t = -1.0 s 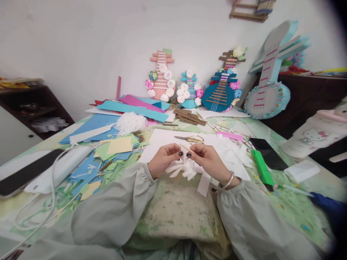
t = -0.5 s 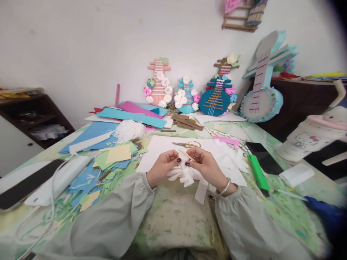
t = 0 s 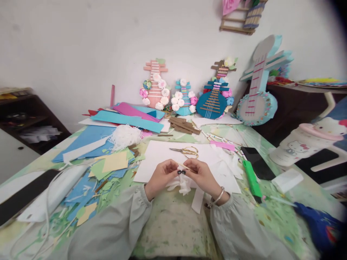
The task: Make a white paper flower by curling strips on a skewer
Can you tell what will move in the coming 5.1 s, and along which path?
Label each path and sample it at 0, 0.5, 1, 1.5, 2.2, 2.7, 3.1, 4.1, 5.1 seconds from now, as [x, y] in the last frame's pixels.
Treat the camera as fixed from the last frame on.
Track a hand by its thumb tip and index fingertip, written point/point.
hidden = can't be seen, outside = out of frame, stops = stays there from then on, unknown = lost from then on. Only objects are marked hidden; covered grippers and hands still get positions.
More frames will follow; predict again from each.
thin wooden skewer: [195, 173] [195, 171] [193, 169] [195, 159] [196, 160] stops
small white paper strip: [182, 169] [179, 167] [179, 167] [180, 156] [178, 161] [178, 160] [177, 161] [178, 163] [178, 165]
left hand: [182, 171]/[180, 170] [179, 167]/[178, 163] [179, 166]/[176, 165] [181, 158]/[180, 156] [179, 162]/[179, 158] [178, 162]/[177, 158] [178, 163]/[176, 159] [179, 163]/[179, 164] [180, 166]/[183, 165]
right hand: [182, 170]/[184, 169] [183, 169]/[182, 168] [184, 168]/[181, 169] [181, 158]/[181, 159] [184, 160]/[180, 161] [185, 161]/[179, 159] [185, 161]/[178, 160] [182, 163]/[182, 163] [182, 163]/[185, 167]

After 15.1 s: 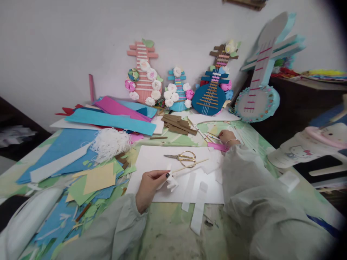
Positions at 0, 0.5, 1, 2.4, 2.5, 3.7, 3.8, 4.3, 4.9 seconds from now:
thin wooden skewer: [190, 166] [191, 169] [192, 172] [192, 171] [193, 171] [193, 174] [193, 174] stops
thin wooden skewer: hidden [217, 122] [207, 147] hidden hidden hidden hidden hidden hidden
long wooden skewer: hidden hidden hidden hidden hidden [220, 144] [220, 144] [202, 156] [194, 158]
right hand: [217, 133]/[219, 132] [214, 124]/[215, 120] [215, 147]/[221, 142] unknown

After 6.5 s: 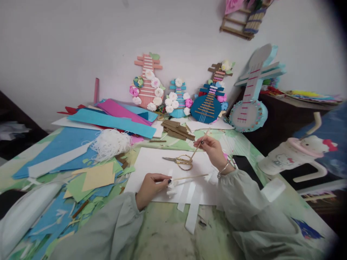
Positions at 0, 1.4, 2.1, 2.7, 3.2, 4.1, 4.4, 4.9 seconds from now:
wooden skewer: [198, 146] [191, 152] [178, 177] [180, 187] [179, 190] [179, 194] [180, 196] [180, 198]
gold-handled scissors: [179, 161] [186, 156] stops
left hand: [171, 181]/[172, 179] [170, 182]/[172, 180] [167, 173]/[168, 169] [173, 180]/[174, 183] [173, 181]/[174, 183] [170, 179]/[171, 182] [172, 181]/[172, 184] [172, 184]/[173, 187]
right hand: [204, 139]/[202, 139] [197, 153]/[194, 156] [180, 181]/[176, 181] [177, 184]/[173, 183] [180, 184]/[178, 186] [175, 180]/[173, 183] [172, 186]/[175, 187] [174, 188]/[177, 187]

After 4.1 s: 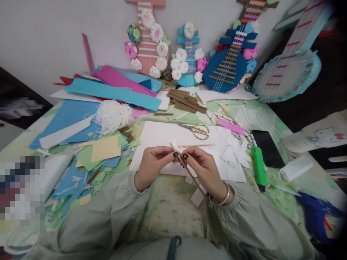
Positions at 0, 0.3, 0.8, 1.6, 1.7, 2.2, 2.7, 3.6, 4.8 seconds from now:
wooden skewer: [188, 170] [189, 171] [190, 174] [186, 176] [186, 176] [185, 179] [186, 175] [185, 179] [184, 175]
left hand: [177, 154]/[178, 157] [180, 155]/[180, 158] [179, 159]/[181, 162] [179, 157]/[179, 160] [179, 157]/[180, 159] [179, 159]/[181, 160] [180, 158]/[180, 160] [182, 159]/[181, 161] [179, 157]/[180, 157]
right hand: [183, 155]/[181, 158] [180, 161]/[183, 161] [182, 164]/[186, 162] [181, 164]/[182, 162] [181, 165]/[183, 162] [183, 167]/[185, 164] [182, 165]/[186, 162] [184, 165]/[182, 167] [185, 161]/[184, 163]

